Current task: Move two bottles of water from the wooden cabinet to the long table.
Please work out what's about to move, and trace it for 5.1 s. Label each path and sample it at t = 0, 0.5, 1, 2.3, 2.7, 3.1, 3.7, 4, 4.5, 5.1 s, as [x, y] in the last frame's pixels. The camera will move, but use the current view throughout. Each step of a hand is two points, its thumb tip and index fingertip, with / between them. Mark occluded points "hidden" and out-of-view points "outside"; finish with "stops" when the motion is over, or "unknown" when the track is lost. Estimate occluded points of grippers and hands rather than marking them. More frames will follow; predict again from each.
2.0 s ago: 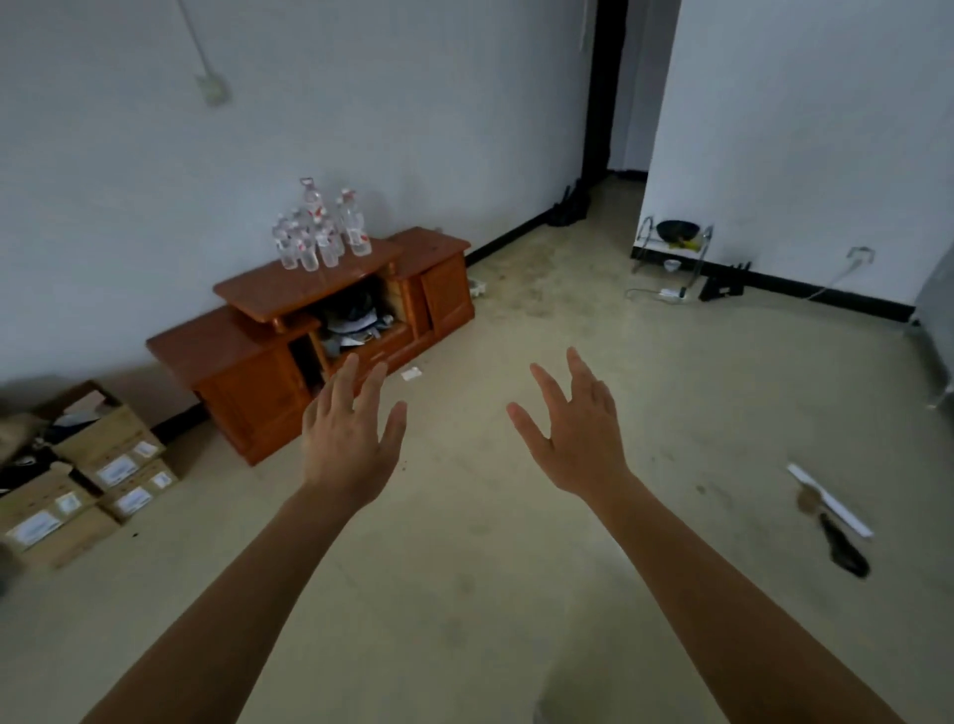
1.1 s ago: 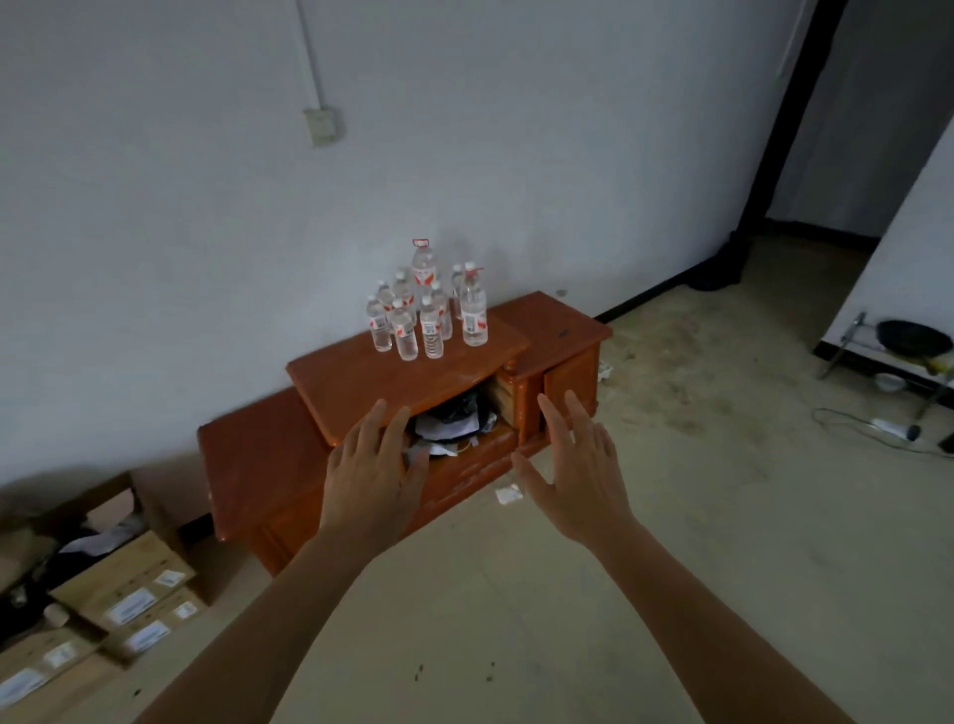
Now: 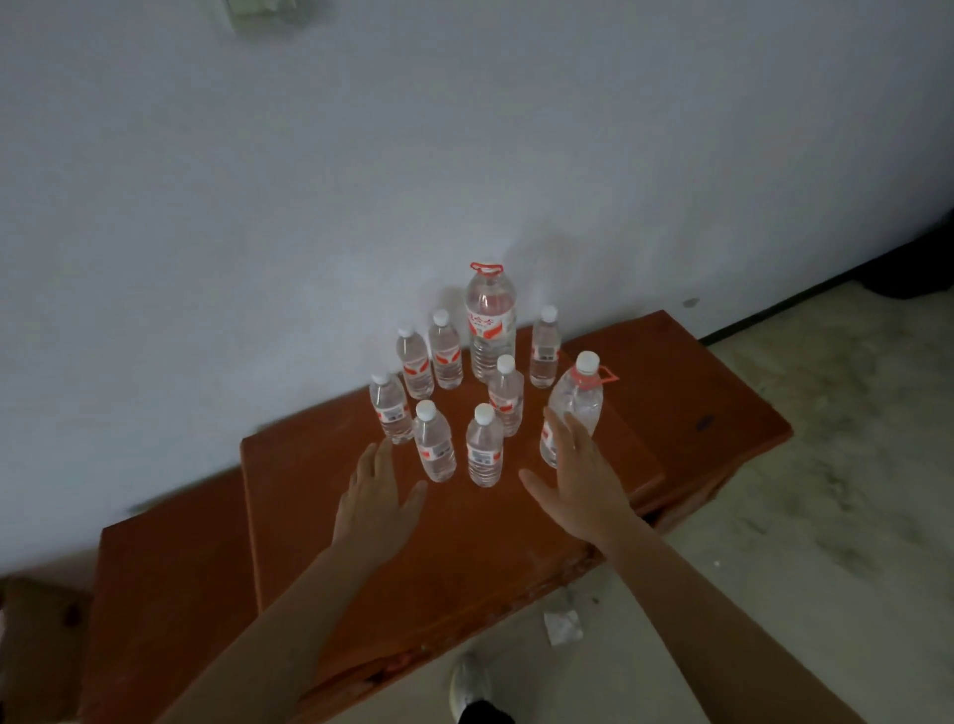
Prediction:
small clear water bottle with red label: [434, 442] [432, 438] [418, 459] hidden hidden hidden hidden hidden hidden hidden
left hand: [421, 479]/[381, 438] [451, 440]/[428, 405] [438, 441]/[403, 428] unknown
right hand: [519, 468]/[548, 405] [462, 446]/[480, 416] [484, 431]/[498, 403] unknown

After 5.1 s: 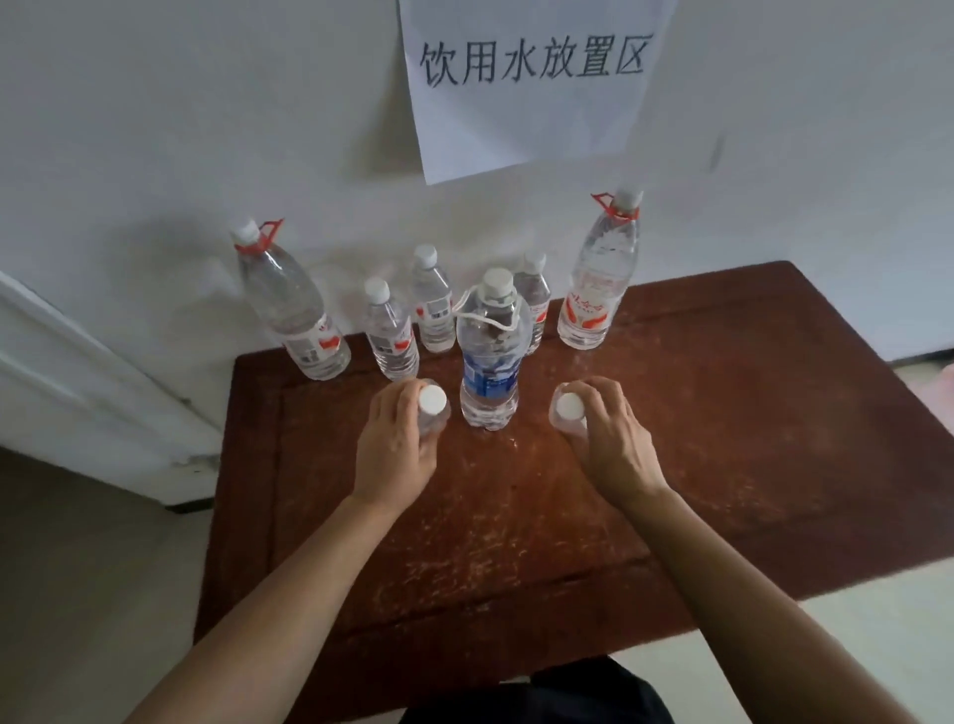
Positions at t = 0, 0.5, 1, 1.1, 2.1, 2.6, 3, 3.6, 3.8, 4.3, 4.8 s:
small clear water bottle with red label: [429, 411] [396, 383] [401, 397] stops
small clear water bottle with red label: [571, 412] [556, 348] [578, 357] stops
left hand: [443, 420]/[421, 380] [418, 372]/[371, 345] [411, 379]/[347, 339] [410, 379]/[355, 334] unknown
right hand: [560, 429]/[567, 391] [542, 345]/[569, 298] [546, 350]/[599, 298] [554, 357]/[613, 302] unknown

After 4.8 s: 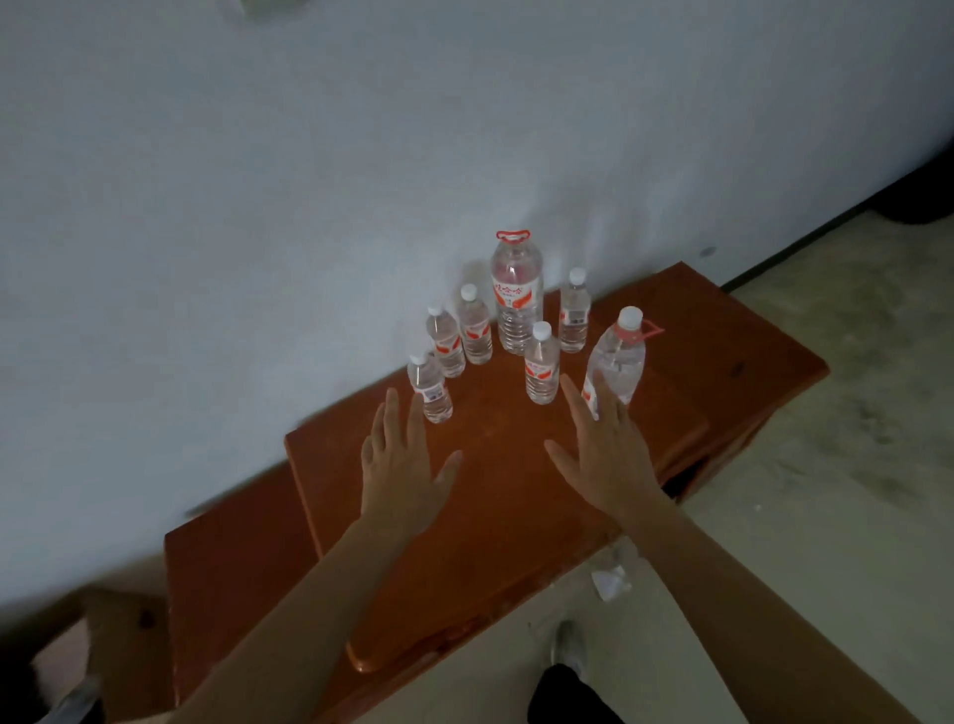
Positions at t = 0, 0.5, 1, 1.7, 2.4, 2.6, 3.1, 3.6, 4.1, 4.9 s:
small clear water bottle with red label: [429, 387] [429, 387] [416, 396] outside hidden hidden hidden hidden hidden hidden
small clear water bottle with red label: [541, 364] [541, 364] [498, 373] [223, 660] hidden hidden hidden hidden hidden hidden
left hand: [459, 449]/[411, 395] [446, 363]/[404, 338] [411, 369]/[396, 361] outside unknown
right hand: [545, 440]/[570, 372] [510, 368]/[526, 315] [487, 353]/[481, 331] [167, 692]/[111, 695] unknown

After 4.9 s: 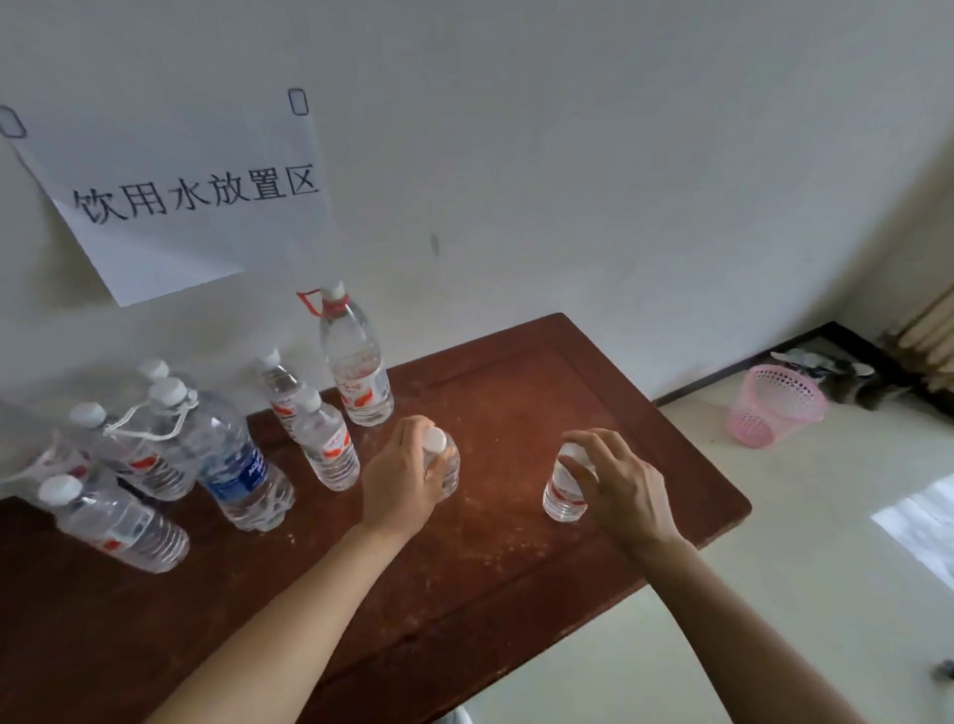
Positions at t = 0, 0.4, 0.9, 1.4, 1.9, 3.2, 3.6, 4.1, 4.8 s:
small clear water bottle with red label: [440, 460] [456, 397] [472, 383] [493, 384] hidden hidden hidden hidden hidden
small clear water bottle with red label: [566, 484] [537, 388] [545, 377] hidden hidden hidden hidden hidden hidden
left hand: [449, 451]/[432, 431] [461, 388]/[440, 372] [460, 377]/[431, 365] [442, 406]/[394, 378] unknown
right hand: [566, 463]/[567, 440] [529, 365]/[529, 352] [531, 363]/[528, 350] [506, 362]/[502, 317] outside unknown

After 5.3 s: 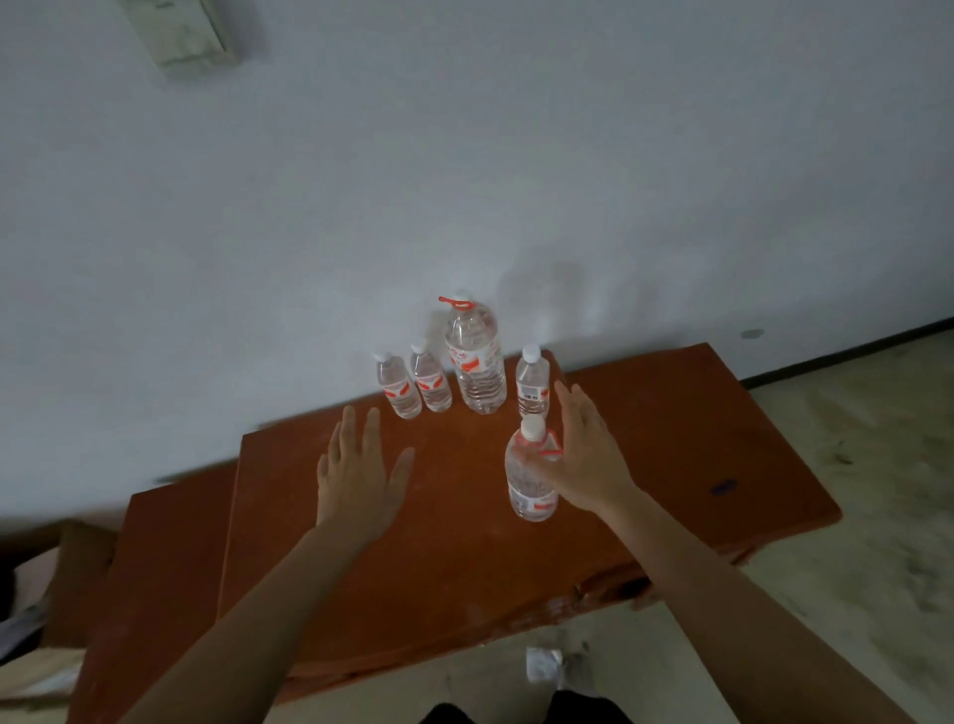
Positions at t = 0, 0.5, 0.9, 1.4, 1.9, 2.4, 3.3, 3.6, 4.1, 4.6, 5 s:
small clear water bottle with red label: [532, 382] [532, 382] [532, 382] [532, 382] [525, 408] [422, 457] hidden hidden hidden hidden hidden
large water bottle with red handle: [532, 470] [534, 470] [531, 465] [538, 460] [553, 479] [525, 484] outside hidden hidden hidden hidden
left hand: [408, 450]/[370, 411] [470, 338]/[433, 304] [469, 337]/[446, 309] [518, 371]/[508, 342] [522, 411]/[521, 399] [418, 437]/[403, 440] unknown
right hand: [512, 446]/[558, 380] [509, 442]/[532, 423] [504, 437]/[529, 414] [525, 428]/[551, 412] [564, 440]/[576, 441] [495, 440]/[507, 453] unknown

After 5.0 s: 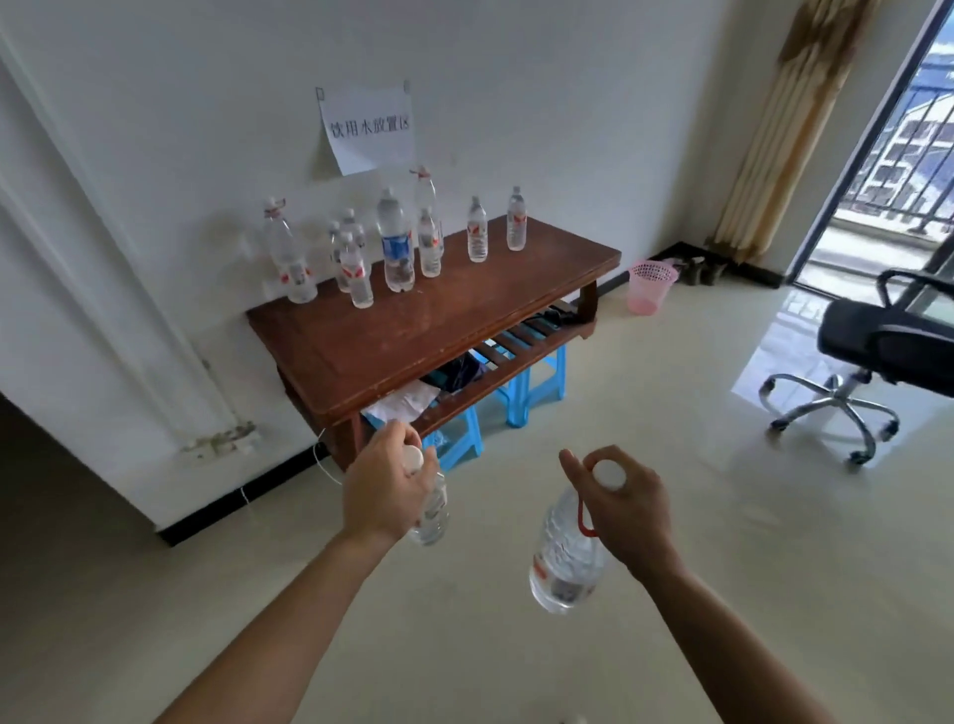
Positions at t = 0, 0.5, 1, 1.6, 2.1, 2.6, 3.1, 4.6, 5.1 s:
small clear water bottle with red label: [426, 497] [415, 306] [337, 276] [317, 272] [324, 265] [324, 265] hidden hidden hidden
large water bottle with red handle: [571, 545] [510, 314] [417, 249] [383, 248] [397, 241] [397, 241] hidden hidden hidden
left hand: [431, 452]/[415, 455] [406, 283]/[396, 283] [334, 257]/[326, 255] [316, 257]/[302, 259] [321, 252]/[300, 243] [324, 277]/[297, 281] [381, 699]/outside unknown
right hand: [563, 457]/[585, 479] [487, 273]/[502, 284] [403, 208]/[414, 218] [367, 219]/[375, 220] [370, 198]/[382, 197] [364, 237]/[358, 227] [262, 517]/[207, 516] unknown

